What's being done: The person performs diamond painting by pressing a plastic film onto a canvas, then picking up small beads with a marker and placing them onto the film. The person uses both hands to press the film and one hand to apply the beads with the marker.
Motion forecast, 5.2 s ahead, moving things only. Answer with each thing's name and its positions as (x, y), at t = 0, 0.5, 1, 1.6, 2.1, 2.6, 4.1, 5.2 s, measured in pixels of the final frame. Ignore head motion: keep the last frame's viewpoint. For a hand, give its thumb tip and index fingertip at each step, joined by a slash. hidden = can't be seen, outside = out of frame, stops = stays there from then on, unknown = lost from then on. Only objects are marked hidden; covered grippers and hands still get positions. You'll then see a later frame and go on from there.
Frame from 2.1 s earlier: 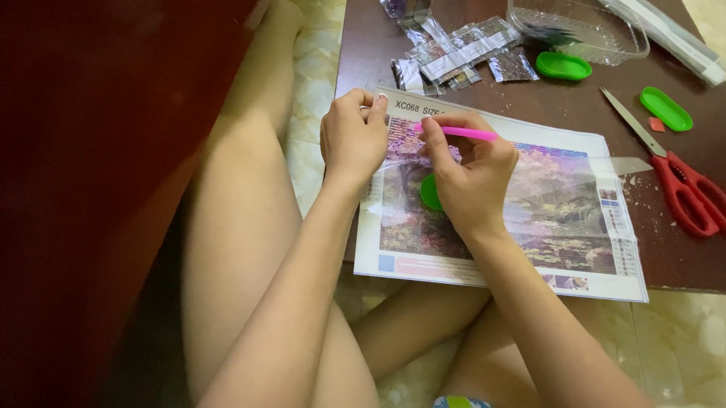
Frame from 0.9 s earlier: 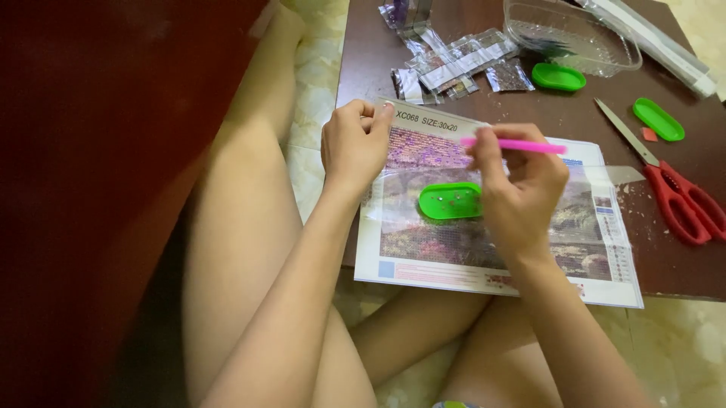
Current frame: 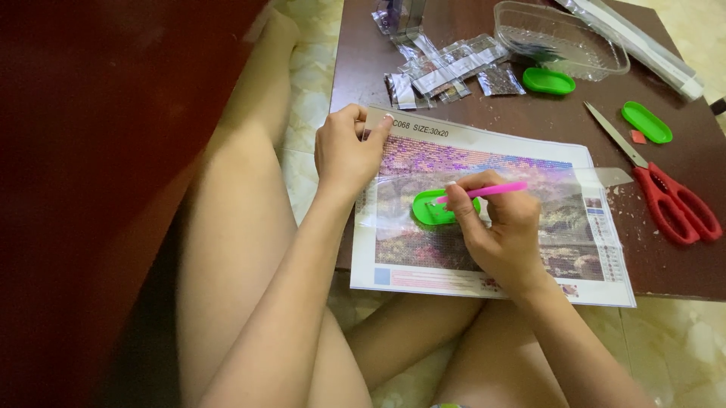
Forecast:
pink applicator pen: (479, 193) (466, 158) (445, 145) (444, 145) (466, 137) (511, 189) (461, 143) (446, 149)
left hand: (384, 123)/(375, 130) (378, 121)/(375, 134) (377, 122)/(369, 140) (377, 121)/(372, 136) (379, 121)/(372, 130) (394, 141)/(379, 133) (380, 122)/(372, 138) (382, 124)/(370, 143)
right hand: (452, 186)/(450, 195) (435, 148)/(434, 153) (415, 134)/(416, 138) (413, 134)/(415, 140) (435, 124)/(433, 133) (487, 176)/(479, 190) (428, 133)/(428, 138) (414, 138)/(420, 145)

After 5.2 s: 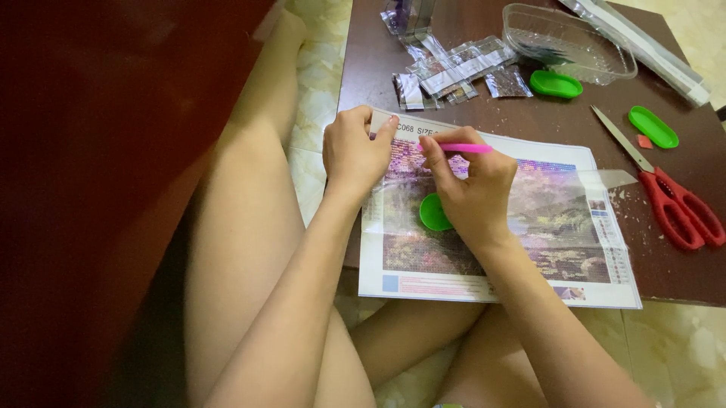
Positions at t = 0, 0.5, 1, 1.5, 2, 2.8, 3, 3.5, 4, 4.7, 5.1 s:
pink applicator pen: (454, 147) (491, 134) (526, 188) (526, 199) (524, 199) (528, 220) (526, 221) (538, 205) (478, 145) (472, 145) (469, 146)
left hand: (389, 122)/(377, 141) (388, 120)/(378, 138) (406, 142)/(382, 135) (408, 143)/(381, 135) (409, 143)/(383, 136) (405, 139)/(381, 139) stops
right hand: (422, 136)/(428, 143) (461, 122)/(457, 132) (498, 177)/(493, 187) (497, 187)/(491, 202) (495, 186)/(489, 201) (499, 211)/(495, 219) (496, 211)/(491, 221) (504, 190)/(495, 200) (449, 135)/(449, 145) stops

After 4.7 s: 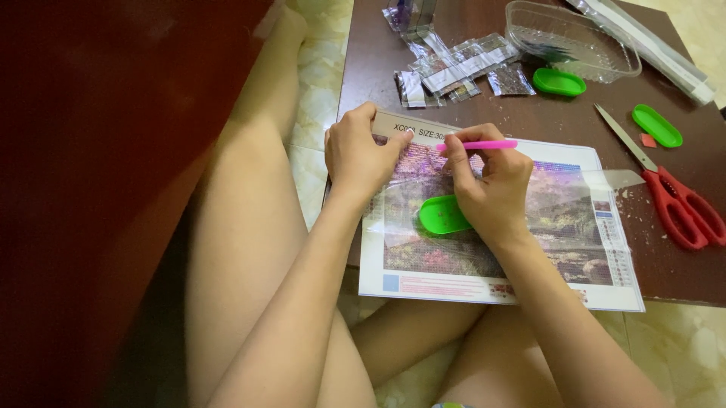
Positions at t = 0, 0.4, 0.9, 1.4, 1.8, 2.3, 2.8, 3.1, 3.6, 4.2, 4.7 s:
pink applicator pen: (475, 145) (472, 145) (537, 179) (538, 203) (532, 204) (516, 146) (488, 140) (486, 141) (479, 142) (482, 140) (498, 133)
right hand: (448, 134)/(449, 145) (447, 137)/(449, 148) (507, 163)/(498, 172) (513, 190)/(504, 206) (504, 190)/(497, 206) (489, 136)/(484, 149) (459, 134)/(458, 140) (459, 136)/(458, 145) (450, 139)/(452, 148) (455, 133)/(455, 143) (470, 123)/(466, 131)

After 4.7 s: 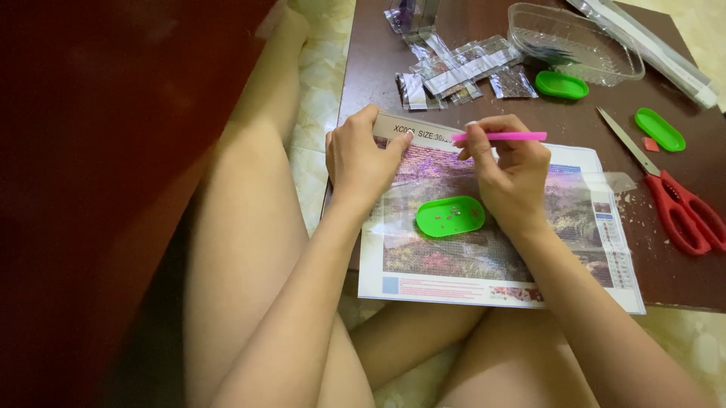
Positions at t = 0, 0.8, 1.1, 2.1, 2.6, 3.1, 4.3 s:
pink applicator pen: (497, 136) (468, 161) (469, 164) (465, 166) (475, 166) (565, 142) (525, 205)
left hand: (405, 139)/(384, 138) (403, 143)/(384, 123) (403, 141)/(385, 122) (410, 149)/(387, 125) (409, 138)/(388, 125) (390, 115)/(389, 126) (391, 117)/(389, 143)
right hand: (469, 126)/(465, 134) (447, 146)/(447, 159) (446, 149)/(447, 160) (442, 150)/(446, 163) (451, 146)/(449, 162) (537, 119)/(520, 112) (484, 201)/(485, 222)

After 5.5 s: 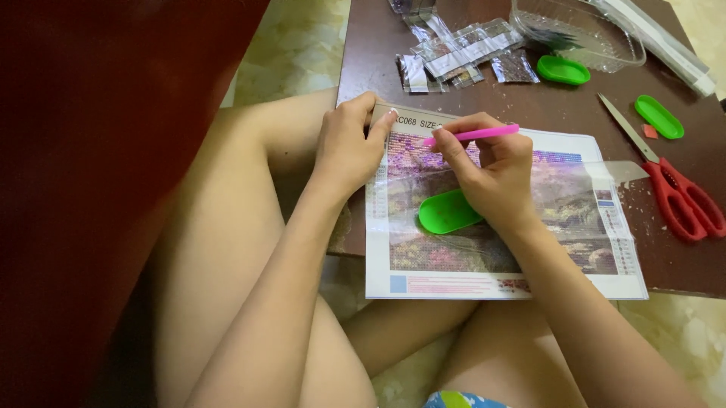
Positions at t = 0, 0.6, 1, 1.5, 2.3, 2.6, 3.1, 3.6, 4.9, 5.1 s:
pink applicator pen: (471, 135) (465, 137) (469, 138) (533, 198) (543, 205) (550, 177) (479, 136) (468, 137) (562, 166) (569, 181)
left hand: (389, 116)/(376, 136) (388, 114)/(375, 136) (388, 115)/(375, 137) (391, 115)/(377, 136) (389, 117)/(384, 131) (388, 117)/(376, 128) (389, 115)/(385, 128) (388, 116)/(386, 126) (407, 124)/(377, 97) (414, 127)/(381, 97)
right hand: (435, 133)/(436, 137) (433, 135)/(433, 139) (434, 133)/(435, 139) (500, 186)/(494, 198) (514, 192)/(506, 208) (517, 172)/(517, 172) (441, 132)/(441, 137) (437, 133)/(436, 142) (530, 155)/(529, 157) (539, 170)/(537, 170)

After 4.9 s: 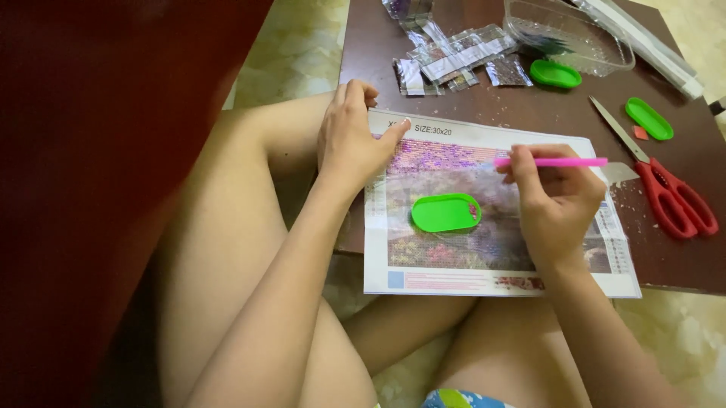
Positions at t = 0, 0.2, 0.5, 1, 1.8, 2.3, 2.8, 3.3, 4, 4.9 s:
pink applicator pen: (548, 162) (555, 176) (554, 178) (556, 178) (553, 177) (526, 212) (500, 207) (545, 191) (507, 204) (539, 189)
green oval bead tray: (446, 212) (446, 212) (446, 212) (446, 212) (446, 212) (456, 214) (441, 210) (485, 190) (452, 204) (452, 207)
left hand: (400, 125)/(371, 100) (408, 128)/(376, 100) (413, 152)/(380, 104) (408, 152)/(379, 103) (409, 149)/(379, 107) (392, 130)/(376, 104) (387, 126)/(385, 117) (388, 126)/(386, 116) (415, 109)/(409, 120) (395, 105)/(404, 133)
right hand: (518, 152)/(517, 154) (526, 167)/(525, 167) (524, 165)/(520, 173) (529, 167)/(525, 174) (517, 162)/(512, 162) (478, 240)/(487, 193) (453, 233)/(462, 187) (496, 210)/(512, 172) (463, 225)/(474, 184) (503, 184)/(497, 183)

